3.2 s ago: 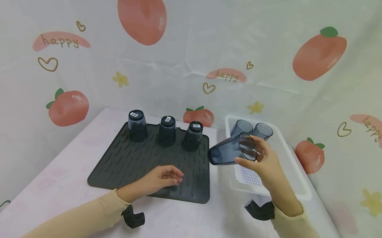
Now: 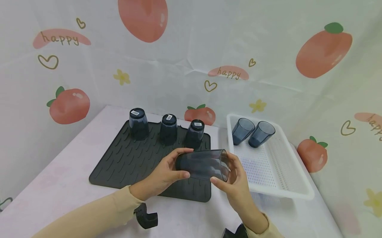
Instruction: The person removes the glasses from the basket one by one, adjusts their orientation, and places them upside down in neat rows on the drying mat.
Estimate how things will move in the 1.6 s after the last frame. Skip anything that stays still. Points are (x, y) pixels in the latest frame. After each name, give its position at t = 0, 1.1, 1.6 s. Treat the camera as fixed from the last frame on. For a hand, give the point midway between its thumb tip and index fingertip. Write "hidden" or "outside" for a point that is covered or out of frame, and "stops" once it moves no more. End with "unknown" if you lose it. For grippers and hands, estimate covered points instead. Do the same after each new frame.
translucent blue drinking glass: (202, 165) (196, 161) (190, 159)
left hand: (190, 163) (185, 160) (178, 157)
right hand: (214, 166) (213, 166) (209, 178)

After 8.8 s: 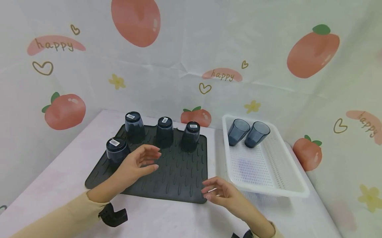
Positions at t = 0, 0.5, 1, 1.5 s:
left hand: (156, 159) (170, 184) (170, 193) (170, 192)
right hand: (203, 192) (202, 191) (206, 186) (238, 143)

